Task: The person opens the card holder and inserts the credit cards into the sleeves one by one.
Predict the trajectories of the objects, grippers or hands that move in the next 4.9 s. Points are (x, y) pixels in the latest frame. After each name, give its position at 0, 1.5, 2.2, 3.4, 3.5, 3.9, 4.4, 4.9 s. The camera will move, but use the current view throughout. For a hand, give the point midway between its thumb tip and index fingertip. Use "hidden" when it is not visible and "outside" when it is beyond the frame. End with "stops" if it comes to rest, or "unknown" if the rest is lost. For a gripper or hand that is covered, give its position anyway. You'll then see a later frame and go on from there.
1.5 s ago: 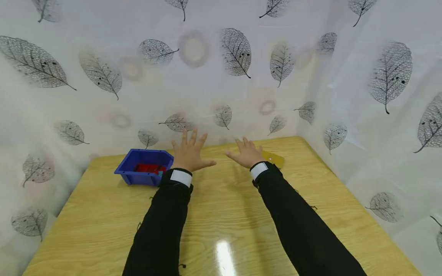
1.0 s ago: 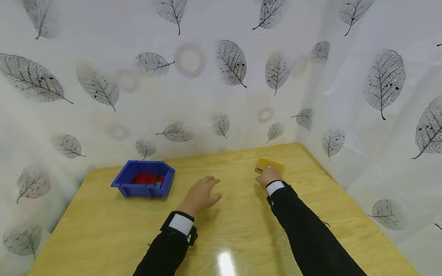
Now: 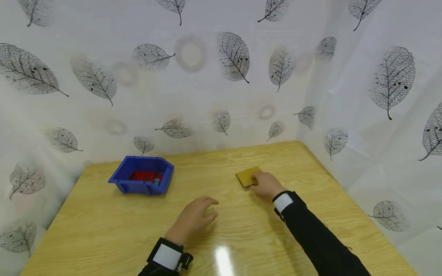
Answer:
yellow card holder: (250, 178) (222, 217) (221, 212) (209, 216) stops
left hand: (218, 209) (220, 221) (224, 220) (184, 226) (192, 221) (216, 212) (190, 211) (209, 209)

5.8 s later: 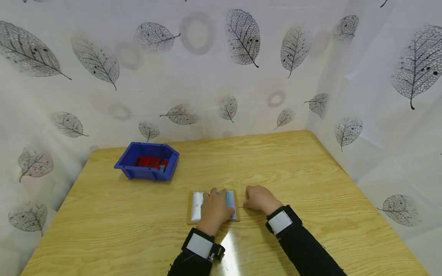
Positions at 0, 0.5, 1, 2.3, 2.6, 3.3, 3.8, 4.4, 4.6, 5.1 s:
left hand: (228, 201) (225, 196) (196, 197) (227, 200) (225, 194) (199, 200) (195, 204) (227, 200) stops

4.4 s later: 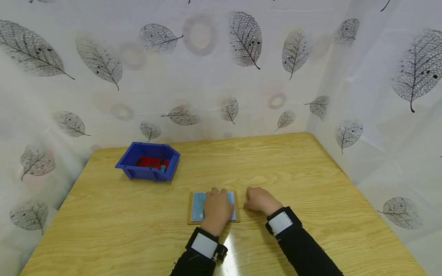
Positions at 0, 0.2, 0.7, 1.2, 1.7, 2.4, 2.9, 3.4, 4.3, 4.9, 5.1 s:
blue plastic bin: (148, 162) (148, 162) (148, 162) (148, 162) (148, 162) (146, 162) (149, 162) (159, 167) stops
red credit card: hidden hidden hidden hidden hidden hidden hidden hidden hidden (177, 147) (197, 170)
left hand: (228, 201) (228, 201) (229, 199) (202, 201) (193, 204) (179, 158) (175, 164) (173, 176) (162, 164) (172, 148) (190, 169)
right hand: (248, 205) (248, 205) (248, 204) (247, 204) (247, 204) (247, 204) (247, 205) (247, 204) (247, 204) (244, 201) (231, 199)

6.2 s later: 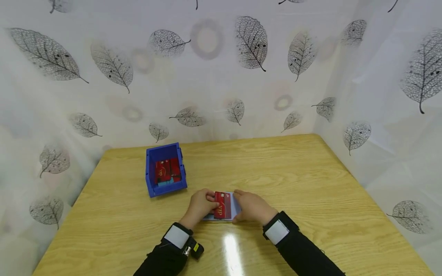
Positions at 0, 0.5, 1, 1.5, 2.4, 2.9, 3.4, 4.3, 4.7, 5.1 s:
yellow card holder: (222, 207) (223, 207) (223, 207) (231, 202) stops
red credit card: (222, 205) (229, 206) (232, 206) (241, 201) (239, 201) (234, 200) hidden hidden hidden hidden
left hand: (217, 201) (224, 201) (225, 202) (216, 212) (216, 213) (217, 212) (214, 209) (205, 192) (185, 163) (167, 162)
right hand: (233, 208) (234, 208) (234, 207) (242, 201) (241, 189) (234, 185) (224, 196) (224, 201) stops

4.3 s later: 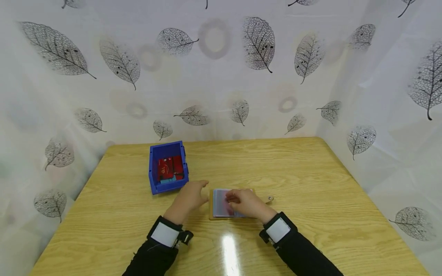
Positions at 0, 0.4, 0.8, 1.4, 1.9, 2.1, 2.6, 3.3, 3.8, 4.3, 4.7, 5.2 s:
red credit card: hidden hidden hidden hidden hidden hidden (170, 156) (186, 144) (228, 180) (236, 189) (243, 192) (243, 201)
left hand: (208, 191) (189, 162) (171, 160) (173, 174) (173, 174) (174, 174) (166, 163) (178, 144) (219, 181) (227, 194) (222, 202) (223, 210)
right hand: (226, 201) (227, 202) (227, 202) (228, 203) (228, 203) (228, 204) (228, 204) (228, 204) (228, 201) (239, 193) (247, 195) (248, 202)

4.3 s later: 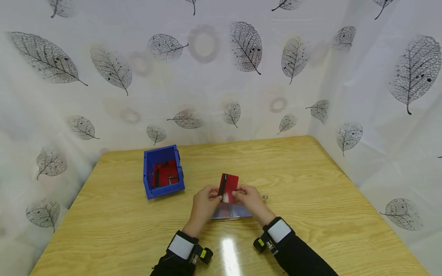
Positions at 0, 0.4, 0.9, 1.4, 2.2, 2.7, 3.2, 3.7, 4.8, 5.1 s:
yellow card holder: (229, 207) (230, 205) (230, 204) (228, 202) (227, 200) stops
red credit card: (229, 189) (236, 192) (237, 201) (234, 200) (233, 195) (223, 198) (220, 198) (218, 199) stops
left hand: (221, 194) (216, 203) (217, 210) (216, 209) (216, 207) (218, 205) (219, 207) (214, 205) (170, 174) (168, 176)
right hand: (232, 193) (241, 194) (241, 201) (239, 201) (236, 194) (227, 199) (227, 198) (224, 200) (235, 207) (233, 209)

